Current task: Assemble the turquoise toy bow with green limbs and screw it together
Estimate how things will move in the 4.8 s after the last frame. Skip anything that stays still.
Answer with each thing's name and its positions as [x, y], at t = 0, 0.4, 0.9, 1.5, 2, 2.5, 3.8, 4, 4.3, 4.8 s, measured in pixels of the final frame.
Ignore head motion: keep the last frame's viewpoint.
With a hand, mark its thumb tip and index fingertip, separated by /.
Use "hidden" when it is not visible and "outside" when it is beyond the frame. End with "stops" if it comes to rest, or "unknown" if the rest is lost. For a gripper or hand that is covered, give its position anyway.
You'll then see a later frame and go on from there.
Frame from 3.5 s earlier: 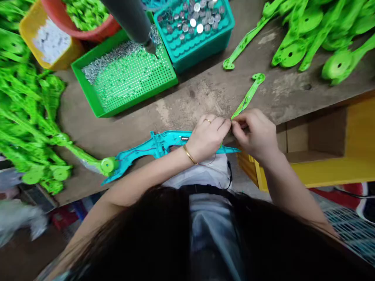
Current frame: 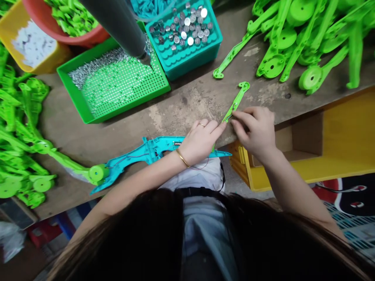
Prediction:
left hand: [216, 135]/[225, 123] [218, 132]/[216, 128] [217, 132]/[214, 132] [216, 133]/[213, 133] [214, 135]/[214, 134] [212, 135]/[214, 133] [216, 136]/[225, 124] [216, 138]/[223, 125] [210, 151]/[203, 145] [216, 147]/[204, 142]
right hand: [235, 122]/[232, 114] [225, 130]/[223, 127] [224, 132]/[220, 127] [221, 131]/[221, 129] [220, 128]/[219, 129] [224, 129]/[224, 130] [233, 121]/[228, 114] [237, 124]/[232, 113] [228, 130]/[223, 123] [222, 132]/[216, 128]

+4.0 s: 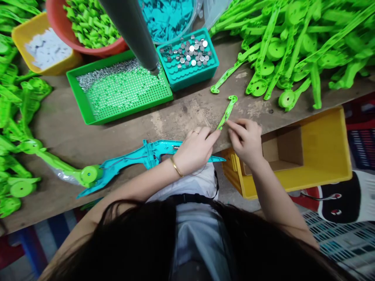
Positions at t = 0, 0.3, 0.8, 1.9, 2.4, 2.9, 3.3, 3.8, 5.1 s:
left hand: [212, 143]/[219, 133] [207, 156]/[200, 150] [212, 152]/[201, 147] [216, 148]/[207, 143] [209, 138]/[207, 138] [206, 141]/[207, 140] [194, 144]/[199, 139] [174, 148]/[182, 142] [174, 141]/[179, 146]
right hand: [230, 132]/[226, 123] [223, 138]/[218, 131] [217, 139]/[212, 135] [218, 137]/[216, 128] [215, 134]/[211, 129] [213, 136]/[211, 133] [210, 134]/[210, 127] [207, 134]/[210, 127] [185, 145]/[185, 143]

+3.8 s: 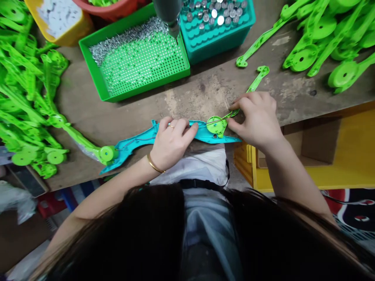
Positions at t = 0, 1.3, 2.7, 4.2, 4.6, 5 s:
green limb half with wire channel: [249, 91] [245, 94] [241, 98] [241, 98] [243, 94] [243, 92]
translucent plastic blade insert: hidden hidden [238, 87] [288, 98] [244, 104] [239, 104]
left hand: [188, 131]/[196, 125] [187, 123]/[192, 130] [211, 125]/[208, 127] [226, 147]/[219, 120] [227, 146]/[219, 122] [237, 141]/[223, 117]
right hand: [225, 117]/[229, 110] [199, 129]/[199, 126] [231, 104]/[242, 101] [262, 105]/[258, 103] [239, 111]/[236, 107] [240, 112]/[237, 108]

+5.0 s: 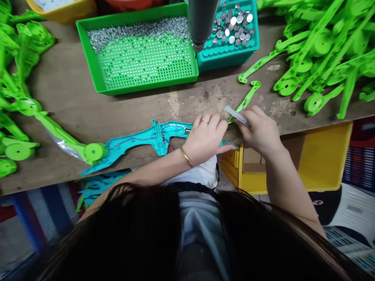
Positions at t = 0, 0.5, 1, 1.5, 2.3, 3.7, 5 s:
translucent plastic blade insert: [237, 116] [238, 114] [235, 118] [235, 104] [291, 115] [294, 115] [242, 120]
left hand: [233, 148]/[222, 125] [235, 145]/[230, 127] [235, 146]/[230, 127] [235, 147]/[230, 126] [217, 138]/[216, 132] [225, 151]/[217, 130] [222, 154]/[222, 129]
right hand: [237, 122]/[234, 118] [234, 120]/[235, 121] [235, 121]/[234, 123] [229, 121]/[232, 112] [298, 101]/[272, 112] [311, 96]/[291, 105] [246, 100]/[249, 113]

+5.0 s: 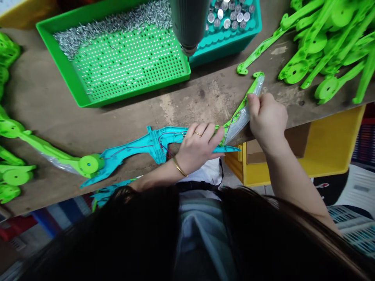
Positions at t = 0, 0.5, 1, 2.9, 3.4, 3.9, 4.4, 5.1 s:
translucent plastic blade insert: [244, 116] [244, 115] [243, 114] [244, 114] [244, 115] [249, 110] [251, 104] hidden
green limb cover half: hidden hidden hidden outside outside [308, 7] [258, 109] [239, 109]
left hand: [225, 155]/[224, 129] [223, 154]/[231, 134] [222, 154]/[230, 133] [228, 156]/[230, 132] [226, 154]/[230, 133] [251, 153]/[242, 121] [226, 153]/[220, 133] [205, 135]/[204, 136]
right hand: [248, 94]/[251, 106] [256, 79]/[260, 74] [261, 71]/[264, 73] unknown

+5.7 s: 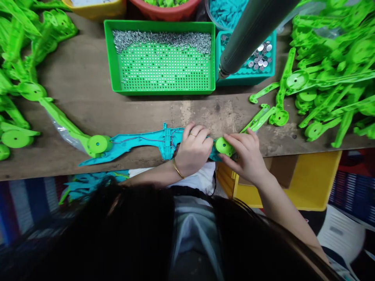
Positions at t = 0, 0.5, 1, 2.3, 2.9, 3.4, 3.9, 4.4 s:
turquoise toy bow body: [166, 141] [167, 140] [166, 141] [165, 140] [165, 139] [163, 136] [163, 131] [169, 138]
translucent plastic blade insert: hidden [256, 131] [248, 138] hidden hidden [275, 141] [290, 138] [285, 126]
green limb cover half: [248, 128] [248, 128] [247, 129] [276, 125] [279, 128] [282, 131] [290, 129] [288, 115]
left hand: [213, 143]/[210, 144] [220, 157]/[225, 148] [224, 163]/[226, 149] [261, 144]/[247, 148] [253, 149]/[240, 149] [240, 153]/[233, 147] [234, 151]/[226, 141] [238, 146]/[227, 141]
right hand: [221, 155]/[221, 135] [222, 154]/[226, 132] [265, 110]/[269, 101] [268, 120]/[266, 125] [258, 137]/[257, 129] [249, 149]/[250, 136] [243, 150]/[248, 137] [235, 152]/[237, 138]

